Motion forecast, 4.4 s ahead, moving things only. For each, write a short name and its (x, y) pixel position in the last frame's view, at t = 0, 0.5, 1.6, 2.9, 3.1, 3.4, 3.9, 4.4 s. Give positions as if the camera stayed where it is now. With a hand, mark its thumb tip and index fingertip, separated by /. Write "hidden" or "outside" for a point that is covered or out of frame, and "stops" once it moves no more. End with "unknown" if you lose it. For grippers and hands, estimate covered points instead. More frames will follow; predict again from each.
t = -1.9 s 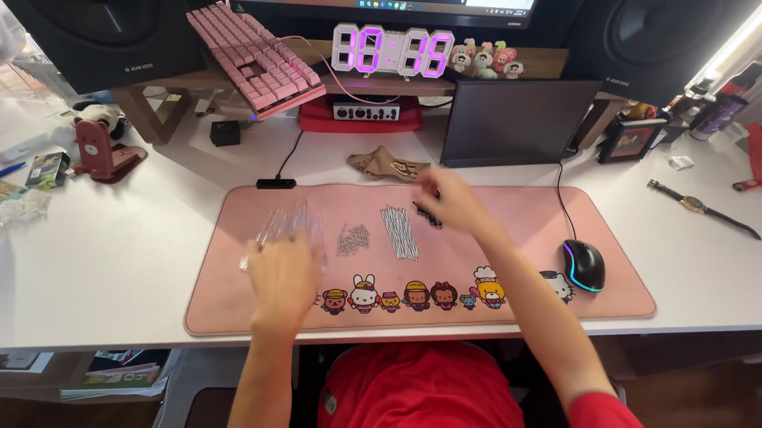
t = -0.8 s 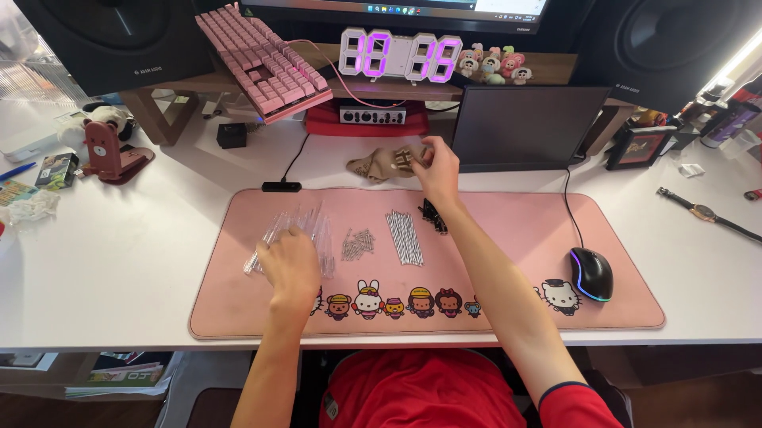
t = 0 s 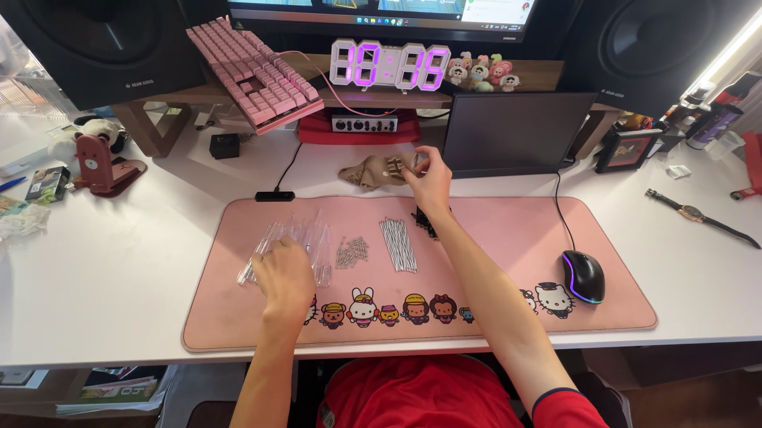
brown patterned cloth: (379, 171) (382, 176) (377, 175) (391, 170) (394, 170) (391, 170) (392, 177) (390, 177)
clear plastic pen barrel: hidden (335, 204) (387, 183) (388, 188) (389, 186) (384, 187) (375, 172) (347, 167)
left hand: (290, 253)/(290, 255) (330, 213)/(320, 225) (388, 197)/(381, 195) (387, 195)/(384, 206) (386, 190)/(385, 201) (383, 190)/(382, 202) (376, 180)/(378, 169) (349, 167)/(363, 166)
right hand: (406, 172)/(418, 152) (400, 170)/(409, 168) (390, 171)/(385, 172) (414, 156)/(407, 160) (415, 158)/(412, 162) (411, 159)/(410, 164) (407, 157)/(407, 171) (406, 161)/(403, 163)

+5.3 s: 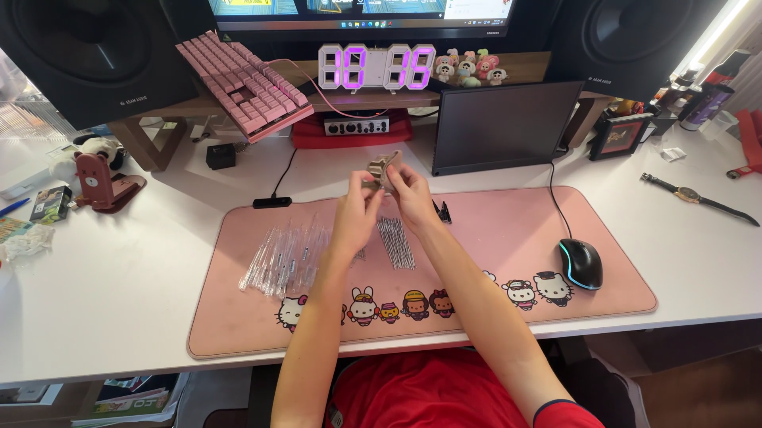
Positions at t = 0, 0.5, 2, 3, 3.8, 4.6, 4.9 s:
left hand: (382, 192)/(376, 183) (378, 190)/(371, 190) (378, 187)/(378, 198) (377, 188)/(378, 201) (372, 186)/(371, 194) (378, 191)/(372, 189) (372, 188)/(366, 184)
right hand: (384, 164)/(379, 166) (385, 163)/(378, 170) (392, 164)/(389, 174) (402, 159)/(395, 163) (386, 164)/(388, 162) (385, 163)/(382, 175) (387, 163)/(384, 167)

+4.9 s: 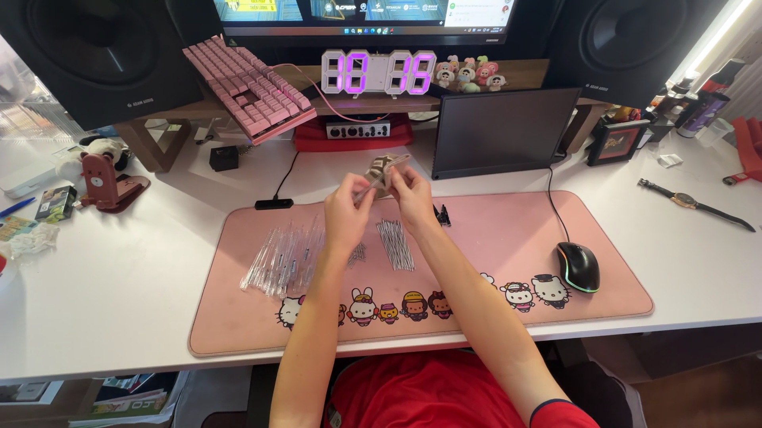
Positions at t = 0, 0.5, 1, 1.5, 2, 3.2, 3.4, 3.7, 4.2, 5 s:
clear plastic pen barrel: (370, 185) (352, 173) (337, 180) (374, 185) (372, 184) (360, 176) (356, 170) (359, 172) (377, 183) (378, 180)
left hand: (373, 190)/(368, 187) (358, 175)/(353, 170) (328, 167)/(337, 171) (376, 188)/(370, 195) (374, 190)/(373, 186) (367, 182)/(364, 170) (362, 175)/(360, 167) (357, 178)/(365, 173) (374, 190)/(374, 186) (377, 194)/(377, 194)
right hand: (388, 166)/(385, 170) (382, 168)/(380, 176) (388, 169)/(386, 169) (377, 173)/(371, 178) (389, 165)/(387, 176) (393, 168)/(386, 168) (389, 169)/(382, 175) (394, 164)/(386, 170) (386, 173)/(381, 182) (388, 171)/(384, 183)

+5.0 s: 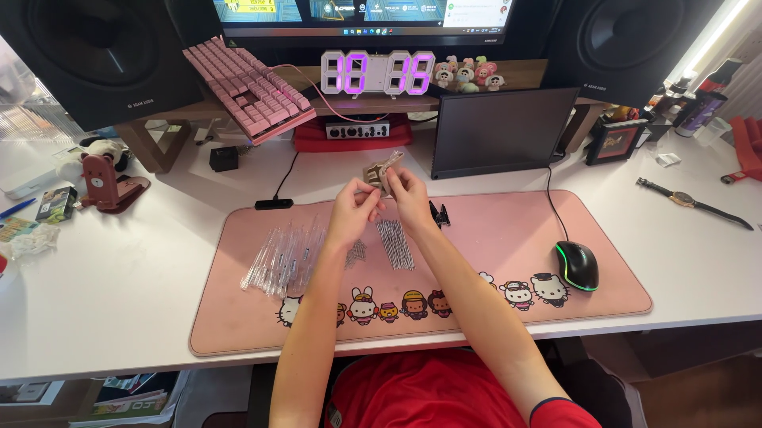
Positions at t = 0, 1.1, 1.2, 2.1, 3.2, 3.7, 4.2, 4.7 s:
brown patterned cloth: (379, 175) (384, 178) (384, 178) (387, 171) (388, 170) (375, 173) (377, 182) (364, 200)
clear plastic pen barrel: (379, 178) (380, 179) (379, 181) (384, 186) (382, 184) (377, 178) (371, 175) (359, 184)
left hand: (378, 192)/(377, 192) (371, 194)/(367, 194) (370, 195)/(369, 196) (380, 197)/(377, 196) (379, 192)/(377, 191) (378, 190)/(376, 193) (361, 177)/(368, 174) (356, 170)/(356, 162)
right hand: (388, 170)/(384, 182) (399, 165)/(399, 172) (400, 164)/(399, 172) (400, 158)/(394, 170) (403, 157)/(398, 169) (384, 169)/(383, 176) (380, 169)/(375, 176) (362, 189)/(367, 188)

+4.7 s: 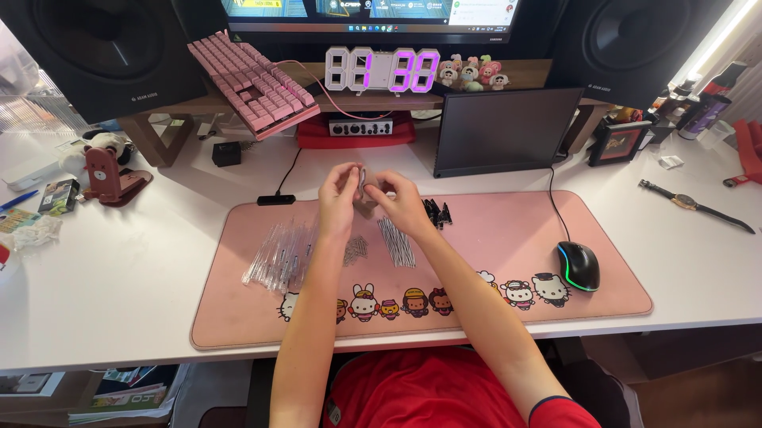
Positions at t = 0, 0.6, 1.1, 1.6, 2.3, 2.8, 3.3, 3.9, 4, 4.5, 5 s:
brown patterned cloth: (366, 199) (366, 189) (376, 181) (376, 171) (382, 166) (364, 175) (371, 176) stops
clear plastic pen barrel: (361, 182) (343, 167) (353, 162) (374, 186) (361, 170) (340, 155) (331, 151) (329, 152) (328, 153) (348, 159) (377, 190)
small metal spring: hidden hidden hidden hidden hidden hidden hidden hidden hidden (381, 174) (415, 170)
left hand: (357, 168)/(358, 160) (318, 163)/(320, 160) (355, 170)/(360, 167) (382, 188)/(380, 190) (361, 175)/(360, 178) (339, 165)/(342, 160) (329, 163)/(334, 159) (327, 163)/(332, 158) (327, 163)/(330, 157) (347, 168)/(346, 163) (381, 192)/(379, 183)
right hand: (363, 187)/(368, 186) (378, 179)/(381, 175) (384, 169)/(384, 166) (387, 163)/(384, 168) (393, 147)/(391, 150) (373, 193)/(370, 188) (341, 231)/(340, 227) (340, 234)/(343, 239) (341, 231)/(344, 236) (385, 184)/(383, 172) (419, 169)/(417, 162)

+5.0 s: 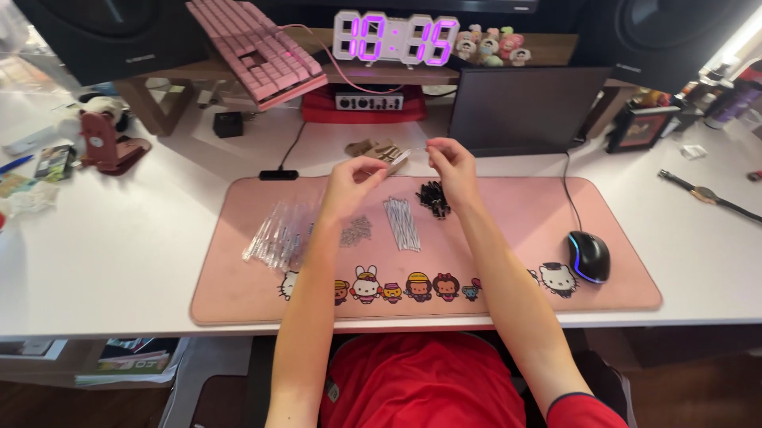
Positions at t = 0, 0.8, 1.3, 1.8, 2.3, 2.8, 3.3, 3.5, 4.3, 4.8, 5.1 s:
clear plastic pen barrel: (385, 170) (386, 173) (391, 179) (388, 182) (389, 184) (376, 169) (353, 169) (351, 173) (359, 184) stops
small metal spring: (425, 150) (417, 151) (414, 149) (410, 153) hidden hidden hidden hidden hidden hidden hidden
left hand: (388, 172)/(387, 162) (386, 173)/(386, 162) (392, 178)/(396, 175) (393, 176)/(397, 175) (391, 176)/(400, 176) (381, 171)/(382, 165) (355, 178)/(350, 176) (351, 181)/(347, 178) (387, 201)/(377, 207) (393, 216)/(381, 213) (389, 216)/(380, 212)
right hand: (429, 149)/(427, 142) (422, 151)/(423, 145) (419, 152)/(418, 145) (416, 153)/(414, 147) (415, 153)/(411, 147) (411, 143)/(408, 140) (378, 170)/(380, 162) (386, 164)/(387, 161) stops

